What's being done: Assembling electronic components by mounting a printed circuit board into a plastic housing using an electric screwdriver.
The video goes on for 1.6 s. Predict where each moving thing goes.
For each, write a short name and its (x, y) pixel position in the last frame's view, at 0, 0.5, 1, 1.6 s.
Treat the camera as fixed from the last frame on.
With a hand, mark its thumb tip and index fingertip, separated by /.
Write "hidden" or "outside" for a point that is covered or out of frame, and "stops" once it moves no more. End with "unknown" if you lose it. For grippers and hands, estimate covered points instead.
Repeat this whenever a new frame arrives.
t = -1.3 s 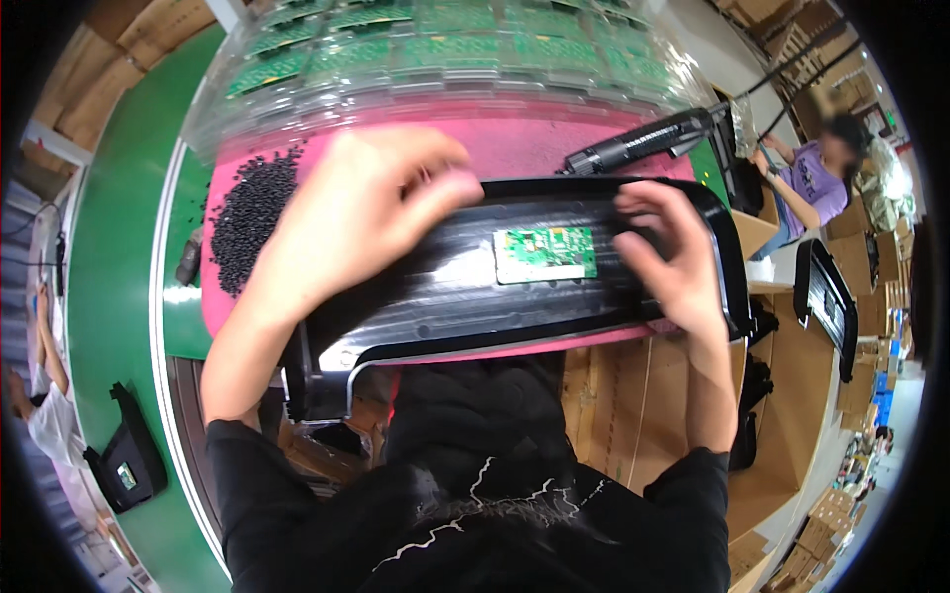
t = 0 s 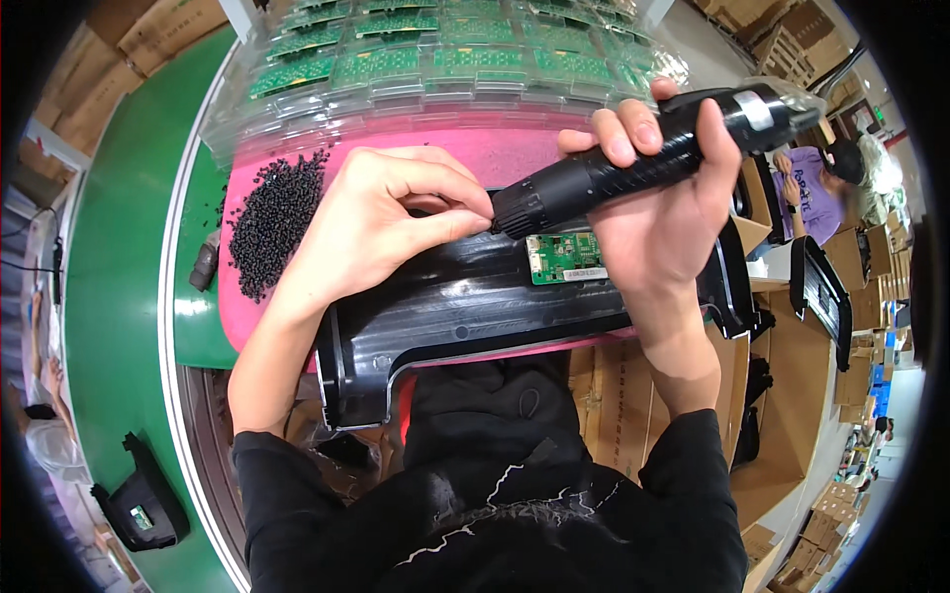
black electric screwdriver: (653, 153) (623, 182) (620, 218) (738, 230)
left hand: (472, 226)/(479, 211) (465, 197)/(476, 174) (488, 264)/(495, 223) (508, 266)/(526, 214)
right hand: (719, 108)/(667, 83) (574, 202)/(546, 175) (814, 289)/(762, 184) (850, 346)/(828, 226)

